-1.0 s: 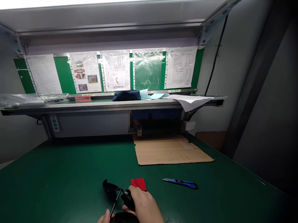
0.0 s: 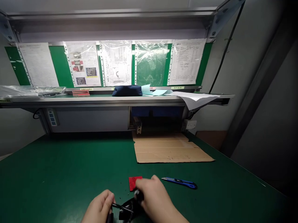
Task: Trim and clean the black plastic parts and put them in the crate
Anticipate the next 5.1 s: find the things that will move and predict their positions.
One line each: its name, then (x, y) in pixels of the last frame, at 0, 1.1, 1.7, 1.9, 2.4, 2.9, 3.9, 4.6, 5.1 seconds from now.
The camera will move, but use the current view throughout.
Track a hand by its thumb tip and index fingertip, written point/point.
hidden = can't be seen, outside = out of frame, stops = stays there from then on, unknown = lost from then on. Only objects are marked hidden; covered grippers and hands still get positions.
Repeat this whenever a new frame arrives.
blue utility knife: (180, 182) (180, 182) (180, 182) (180, 182) (168, 177) (165, 199) (163, 213) (164, 205) (163, 205)
curved black plastic shell: (139, 196) hidden (130, 206) (135, 217) outside outside outside outside outside
left hand: (114, 191)/(111, 207) (63, 173)/(68, 174) (131, 201)/(138, 201) (135, 200)/(142, 212) (132, 209)/(135, 199) outside outside (129, 218)/(134, 207) (128, 216)/(131, 209)

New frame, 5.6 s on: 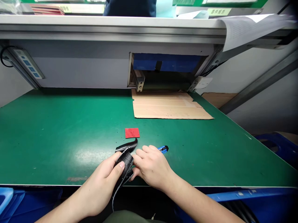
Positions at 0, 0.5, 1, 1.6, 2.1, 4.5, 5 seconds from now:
blue utility knife: (161, 151) (149, 160) (148, 158) (165, 144) hidden hidden hidden
curved black plastic shell: (123, 170) (124, 170) (126, 167) (125, 166) (136, 174) hidden hidden
left hand: (125, 159)/(132, 158) (124, 160)/(128, 149) (126, 158)/(131, 146) (126, 156)/(129, 148) (139, 165)/(143, 160) unknown
right hand: (129, 167)/(139, 165) (142, 167)/(148, 168) (137, 159)/(139, 167) (164, 140)/(154, 138) (161, 156)/(158, 147) outside outside

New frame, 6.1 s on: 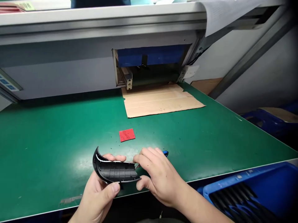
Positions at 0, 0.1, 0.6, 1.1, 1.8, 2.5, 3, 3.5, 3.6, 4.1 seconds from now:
blue utility knife: (162, 154) (162, 152) (157, 150) (163, 156) (154, 160) (145, 163) (160, 161) (165, 162) (164, 163) (153, 168)
curved black plastic shell: hidden hidden hidden hidden hidden (104, 146) (114, 177) (116, 178) (117, 177) (117, 181)
curved black plastic shell: (115, 170) (115, 170) (113, 167) (115, 173) (115, 172) (117, 154) stops
left hand: (116, 181)/(112, 158) (115, 179)/(112, 157) (117, 175)/(110, 157) (117, 184)/(112, 163) (116, 179)/(110, 159) (116, 158)/(112, 142) (128, 194)/(116, 162) (134, 197)/(120, 168) (134, 197)/(121, 169) (135, 202)/(122, 172)
right hand: (138, 188)/(134, 166) (137, 180)/(135, 167) (135, 180)/(133, 163) (136, 184)/(142, 175) (139, 185)/(145, 183) (133, 167)/(139, 166) (133, 193)/(132, 172) (133, 196)/(140, 179) (134, 195)/(141, 183) (134, 188)/(147, 174)

